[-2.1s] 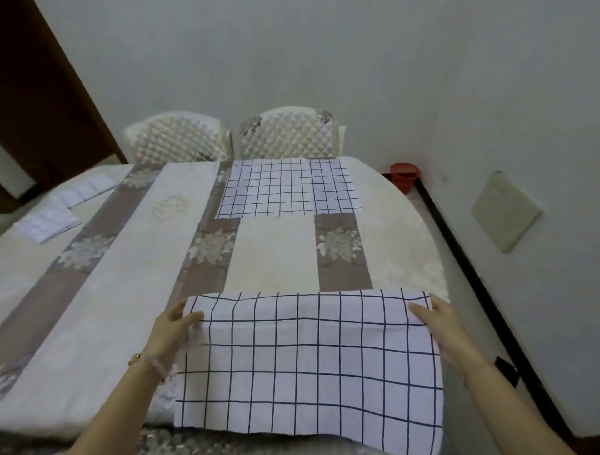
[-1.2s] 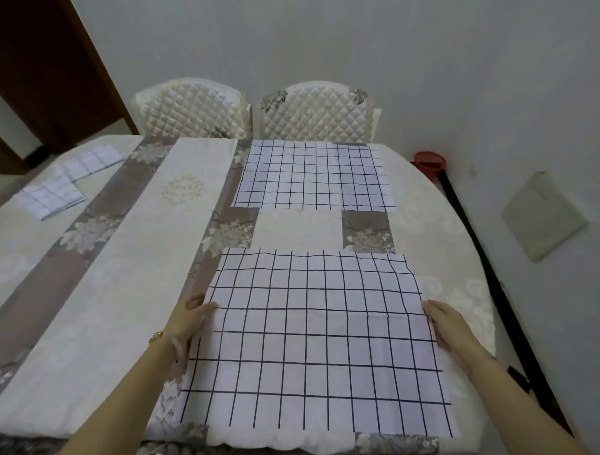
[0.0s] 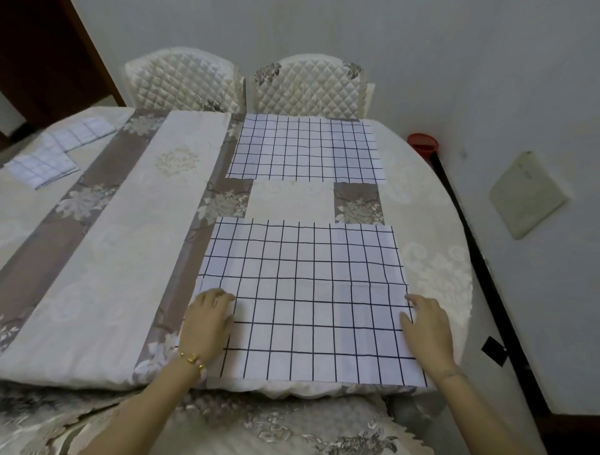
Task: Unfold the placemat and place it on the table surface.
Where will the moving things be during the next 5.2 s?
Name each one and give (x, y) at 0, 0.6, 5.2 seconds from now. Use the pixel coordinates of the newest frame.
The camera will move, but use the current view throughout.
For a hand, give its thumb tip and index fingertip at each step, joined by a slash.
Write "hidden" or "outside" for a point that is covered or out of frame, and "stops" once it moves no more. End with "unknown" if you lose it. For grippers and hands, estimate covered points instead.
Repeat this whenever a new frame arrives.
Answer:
white grid-pattern placemat: (305, 296) outside outside
left hand: (221, 331)/(228, 307) (297, 311)/(294, 301) unknown
right hand: (404, 312)/(406, 296) (357, 285)/(354, 266) unknown

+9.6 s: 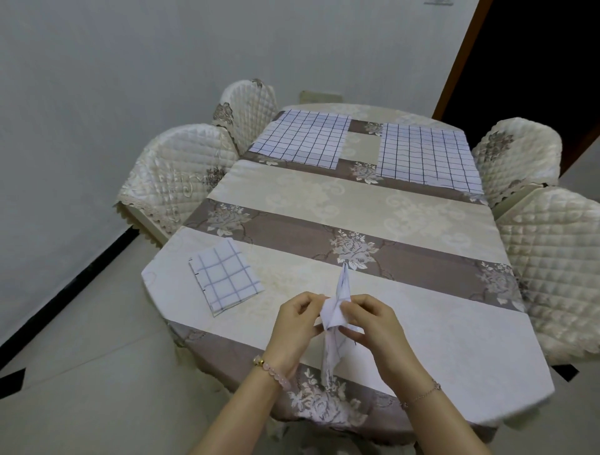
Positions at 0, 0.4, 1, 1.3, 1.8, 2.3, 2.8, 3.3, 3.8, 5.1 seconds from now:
white grid-pattern placemat: (335, 319) (326, 324) (356, 341) (353, 347) (335, 326) (328, 337) (326, 346) (313, 314) (325, 340) (353, 322)
left hand: (324, 296)/(336, 307) (262, 254)/(264, 270) (303, 354)/(309, 353) (309, 348)/(312, 353) (319, 330)/(324, 317) (317, 340)/(318, 313) (307, 327)/(311, 315) (217, 248)/(220, 247) (326, 368)/(324, 366) (280, 251)/(263, 265)
right hand: (343, 303)/(337, 309) (390, 281)/(381, 279) (400, 304)/(395, 304) (403, 318)/(414, 301) (316, 339)/(317, 317) (314, 339)/(313, 323) (337, 324)/(333, 326) (409, 279)/(403, 291) (408, 300)/(410, 323) (479, 316)/(465, 312)

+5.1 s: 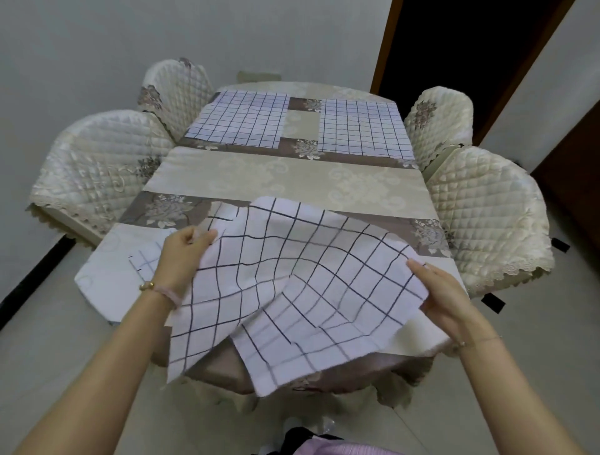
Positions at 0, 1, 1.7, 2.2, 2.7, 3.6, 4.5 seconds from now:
white grid-pattern placemat: (295, 286) (291, 343) outside outside outside (555, 140) (372, 206)
left hand: (217, 230)/(201, 246) (188, 351)/(183, 352) (367, 359)/(358, 357) (587, 411)/(581, 409) outside (514, 104)/(521, 103) (369, 237)/(356, 254)
right hand: (405, 262)/(394, 261) (389, 319)/(386, 326) outside outside outside (587, 87)/(583, 89) (374, 142)/(376, 149)

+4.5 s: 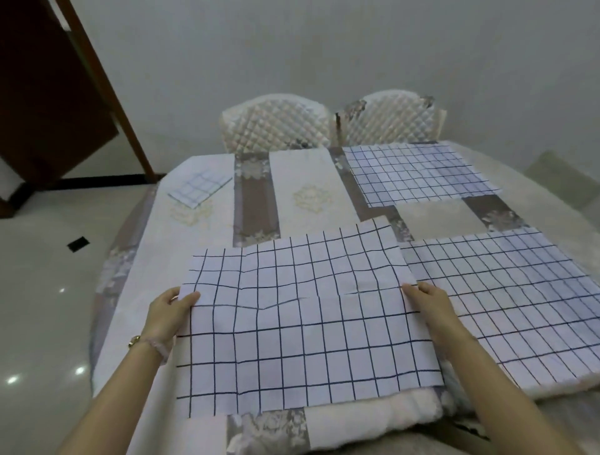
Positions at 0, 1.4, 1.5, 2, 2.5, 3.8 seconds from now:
white grid-pattern placemat: (302, 319) (295, 330) (298, 325) stops
left hand: (200, 291)/(192, 289) (220, 385)/(220, 359) (266, 380)/(270, 358) (303, 380)/(298, 353) (303, 370)/(302, 350) (212, 312)/(211, 294)
right hand: (403, 285)/(401, 297) (413, 338)/(412, 326) (398, 326)/(391, 314) (349, 288)/(346, 272) (350, 332)/(339, 311) (365, 388)/(356, 386)

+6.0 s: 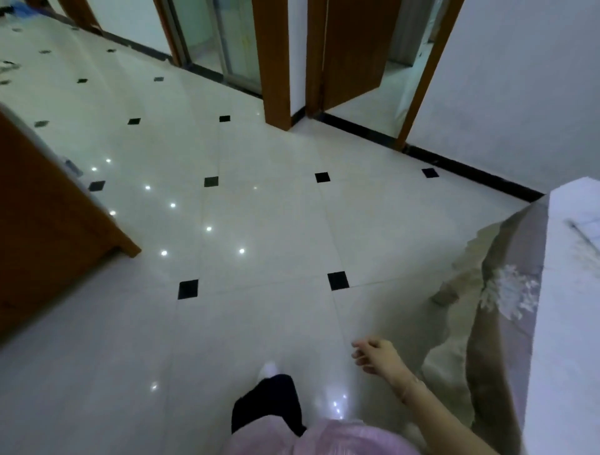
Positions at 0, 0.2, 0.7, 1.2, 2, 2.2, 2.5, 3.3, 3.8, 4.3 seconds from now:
white grid-pattern placemat: (587, 235) (587, 235) (587, 235) (587, 235) outside outside outside outside outside outside

